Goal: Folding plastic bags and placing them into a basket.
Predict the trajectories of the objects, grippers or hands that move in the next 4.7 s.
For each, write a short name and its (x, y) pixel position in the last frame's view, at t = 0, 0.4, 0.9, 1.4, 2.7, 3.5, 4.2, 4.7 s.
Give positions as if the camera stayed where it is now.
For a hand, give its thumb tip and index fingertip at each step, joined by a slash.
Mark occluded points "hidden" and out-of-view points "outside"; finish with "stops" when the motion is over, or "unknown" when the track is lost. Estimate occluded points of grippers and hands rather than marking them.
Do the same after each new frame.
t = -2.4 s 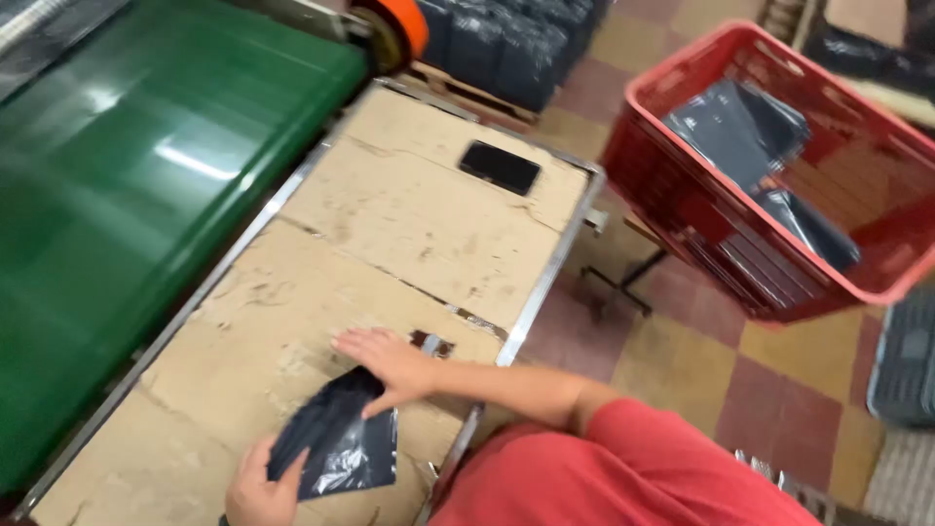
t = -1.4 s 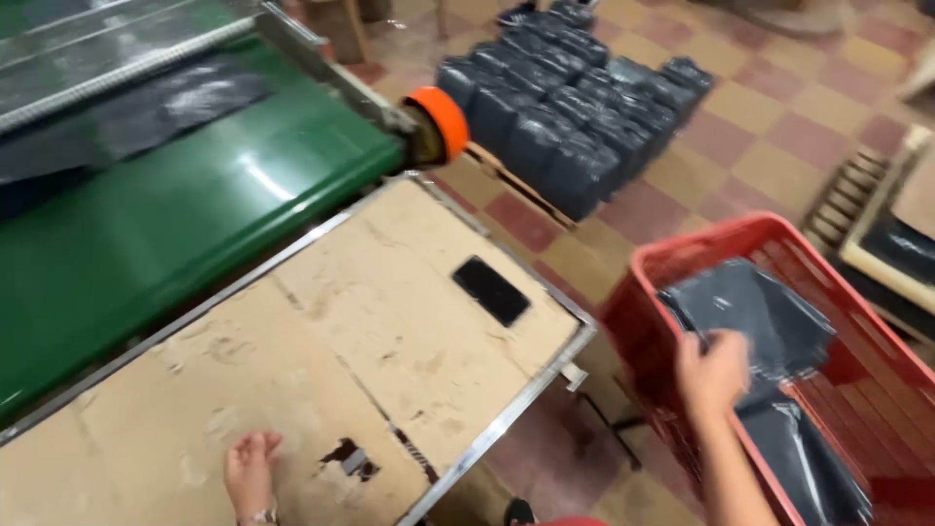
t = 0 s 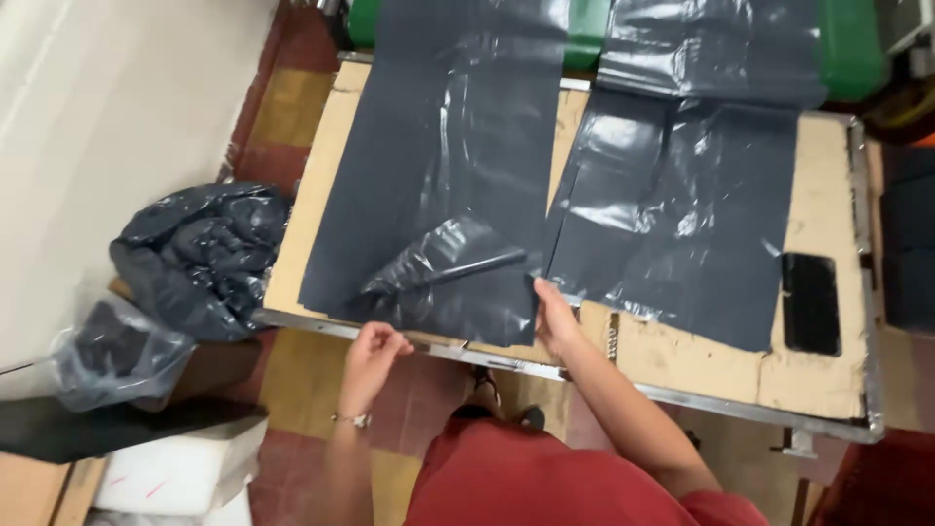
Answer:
black plastic bag set: (446, 161) (432, 182) (395, 204) (375, 201) (378, 204) (398, 185) (382, 170) (231, 223)
left hand: (401, 337)/(397, 335) (433, 273)/(415, 267) (436, 321)/(435, 318) (430, 344)/(422, 306) (403, 297)/(410, 280) (340, 294)/(343, 297) (380, 322)/(364, 282) (184, 420)/(207, 393)
right hand: (536, 281)/(532, 281) (522, 301)/(533, 284) (520, 296)/(532, 298) (530, 293)/(527, 298) (497, 235)/(513, 223) (503, 293)/(535, 276) (472, 245)/(517, 208) (589, 427)/(574, 402)

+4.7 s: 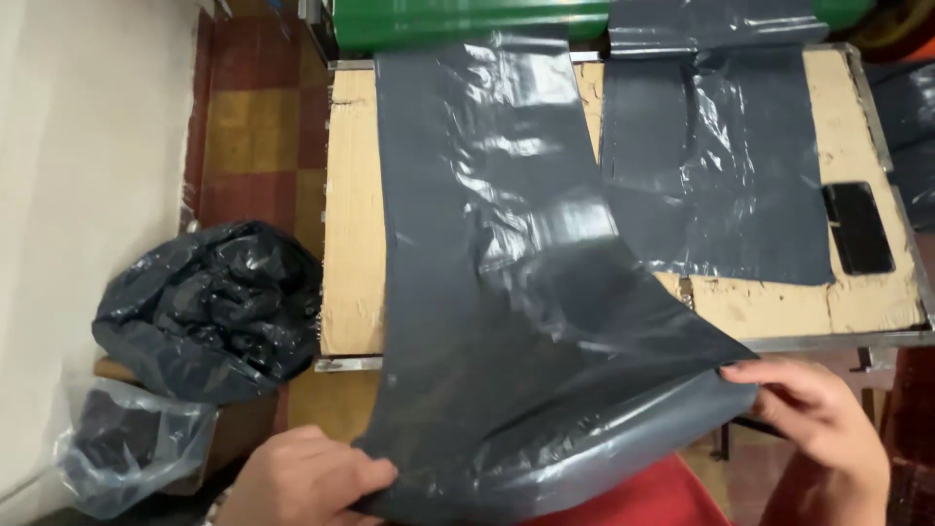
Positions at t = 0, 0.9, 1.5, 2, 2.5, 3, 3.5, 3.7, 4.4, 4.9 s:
black plastic bag set: (511, 285) (500, 189) (498, 182) (507, 204) (501, 234) (512, 256) (538, 252) (524, 258) (460, 259) (460, 259)
black plastic bag set: (713, 139) (713, 139) (713, 139) (713, 139) (713, 139) (713, 139) (713, 139) (713, 139) (682, 162) (683, 158)
left hand: (391, 511)/(390, 472) (395, 132)/(383, 137) (505, 164)/(493, 144) (380, 155)/(423, 166) (406, 220)/(379, 201) (471, 350)/(459, 353) (475, 239)/(473, 244) (466, 246)/(457, 250) (609, 235)/(599, 225) (594, 221)/(584, 224)
right hand: (755, 397)/(732, 376) (561, 96)/(577, 89) (549, 100)/(569, 89) (586, 173)/(589, 176) (600, 244)/(600, 248) (498, 344)/(484, 305) (585, 283)/(572, 289) (581, 289)/(563, 296) (778, 260)/(826, 264) (796, 236)/(817, 259)

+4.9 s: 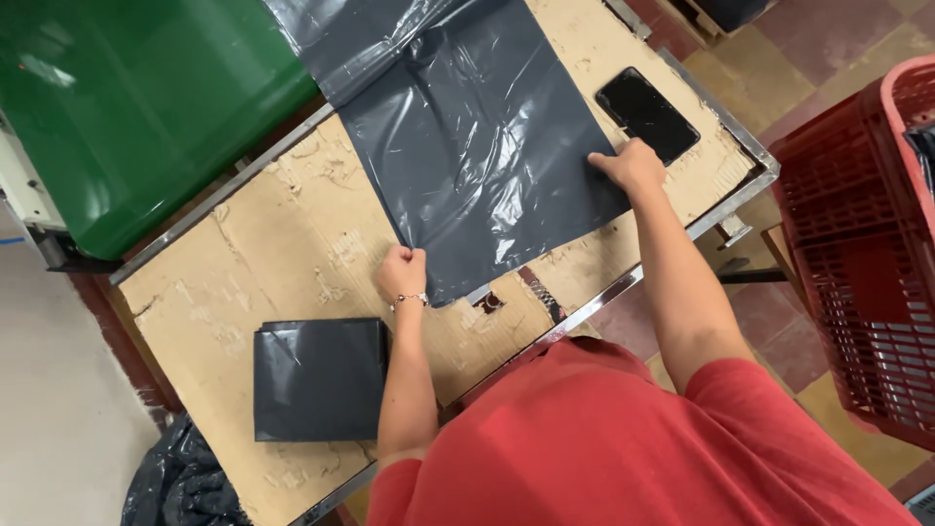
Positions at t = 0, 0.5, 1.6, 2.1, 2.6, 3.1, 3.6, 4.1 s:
black plastic bag set: (465, 131) (448, 104) (466, 185) (478, 192) (475, 195) (494, 238) (493, 229) (561, 215)
left hand: (417, 252)/(411, 258) (465, 276)/(440, 249) (320, 226)/(367, 240) (375, 228)/(374, 242) (362, 187)/(405, 186) (395, 243)/(379, 239) (486, 331)/(479, 326) (469, 180)/(506, 216)
right hand: (584, 157)/(621, 160) (567, 113)/(562, 83) (488, 45)/(498, 35) (481, 60)/(479, 2) (480, 81)/(472, 66) (600, 224)/(595, 223) (515, 324)/(487, 286) (600, 262)/(588, 267)

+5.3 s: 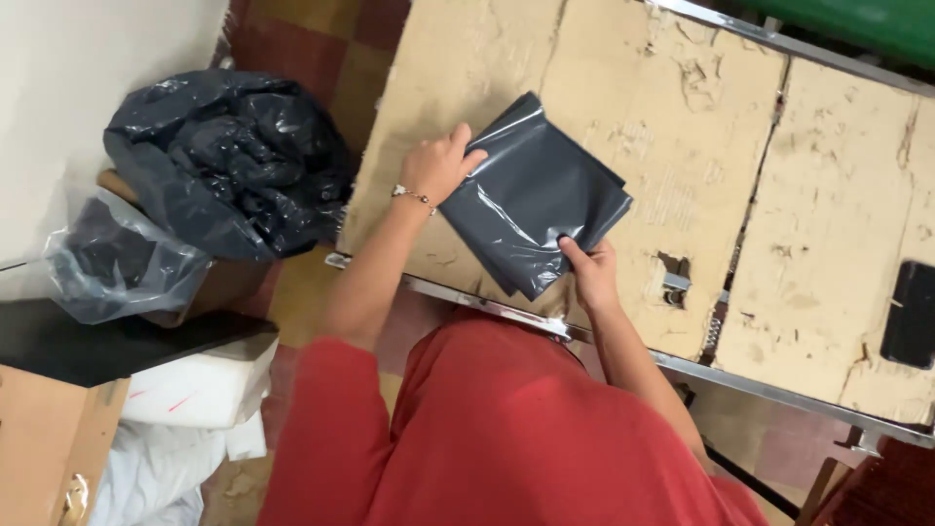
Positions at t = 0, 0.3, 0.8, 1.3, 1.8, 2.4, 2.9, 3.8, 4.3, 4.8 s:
black plastic bag set: (523, 207) (518, 205) (549, 229) (870, 481) outside outside hidden hidden hidden hidden
black plastic bag set: (533, 193) (521, 196) (567, 230) (922, 504) outside outside hidden hidden hidden hidden
black plastic bag set: hidden hidden hidden hidden hidden outside outside (561, 31) (535, 38) (534, 26)
left hand: (485, 159)/(460, 138) (481, 157)/(458, 140) (529, 207)/(546, 176) (860, 400)/(906, 385) (785, 371)/(791, 362) (709, 343)/(708, 331) (593, 297)/(595, 285) (510, 103)/(492, 49) (493, 222)/(494, 203) (567, 223)/(574, 205)
right hand: (558, 236)/(565, 233) (546, 237)/(554, 234) (586, 250)/(663, 188) outside outside outside (772, 323)/(802, 307) (611, 170)/(619, 160) (611, 146)/(620, 131) (578, 92)/(601, 76)

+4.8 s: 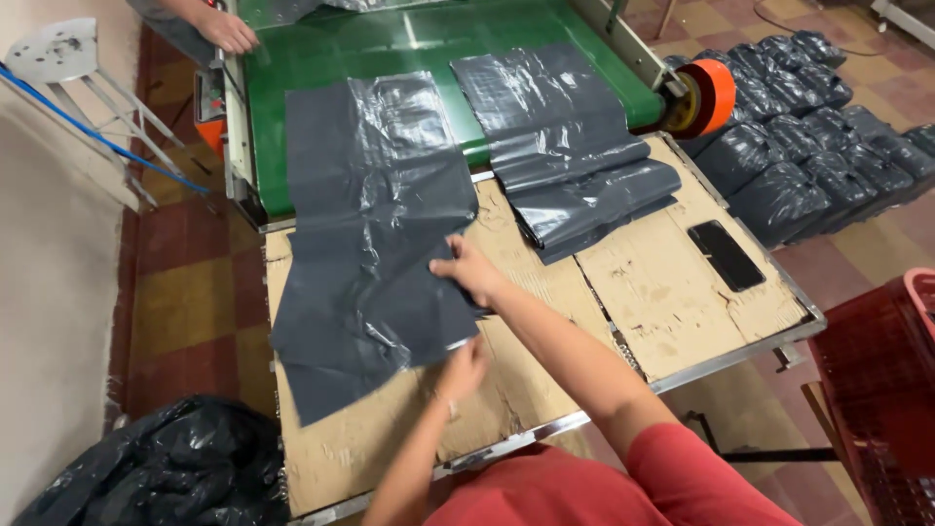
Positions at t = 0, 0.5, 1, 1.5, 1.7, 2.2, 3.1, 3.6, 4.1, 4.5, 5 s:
black plastic bag set: (377, 241) (400, 267) (411, 318) (418, 316) (417, 316) (421, 294) (423, 290) (419, 283) (414, 278) (421, 315) (425, 312)
left hand: (487, 354)/(483, 337) (309, 432)/(368, 419) (374, 379)/(335, 367) (321, 394)/(310, 396) (395, 400)/(370, 368) (395, 447)/(394, 420) (223, 222)/(269, 221) (332, 253)/(299, 234) (394, 267)/(396, 255) (307, 326)/(281, 313) (395, 406)/(390, 398)
right hand: (424, 271)/(433, 252) (521, 309)/(517, 322) (521, 360)/(533, 338) (521, 357)/(521, 356) (500, 365)/(505, 361) (512, 322)/(511, 296) (471, 197)/(475, 199) (446, 182)/(468, 173) (451, 193)/(452, 176) (509, 296)/(509, 294) (472, 377)/(448, 344)

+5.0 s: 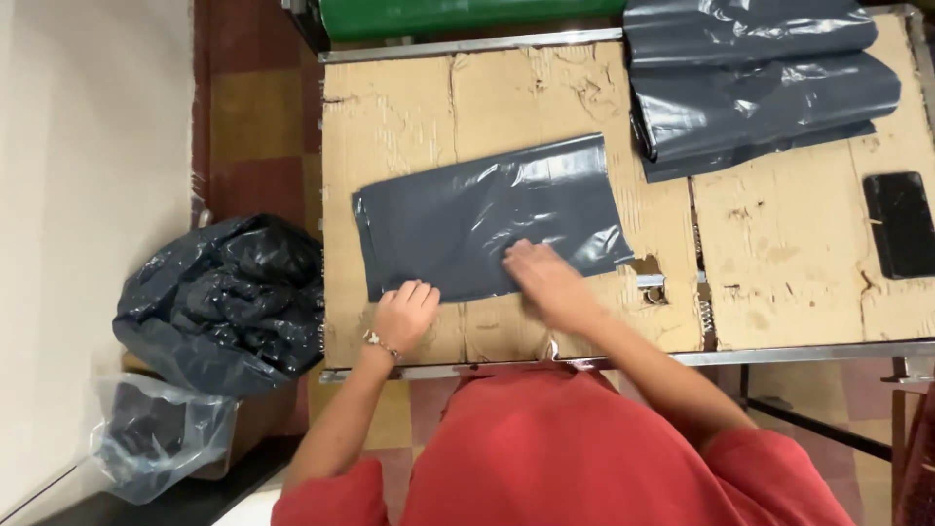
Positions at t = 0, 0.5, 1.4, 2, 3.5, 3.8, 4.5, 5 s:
black plastic bag set: (489, 219) (532, 261) (493, 252) stops
black plastic bag set: (757, 80) (757, 80) (747, 34) (805, 108) (932, 203) (741, 136) (737, 131) (722, 146)
left hand: (438, 303)/(435, 293) (473, 265)/(481, 267) (622, 156)/(605, 156) (599, 153)/(592, 164) (706, 204)/(715, 204) (594, 62)/(614, 85) (646, 106)/(628, 73) (664, 111)/(667, 121)
right hand: (524, 296)/(507, 258) (559, 316)/(549, 323) (834, 122)/(836, 118) outside outside (856, 61)/(863, 68) (783, 44)/(824, 20) (787, 46)/(794, 36)

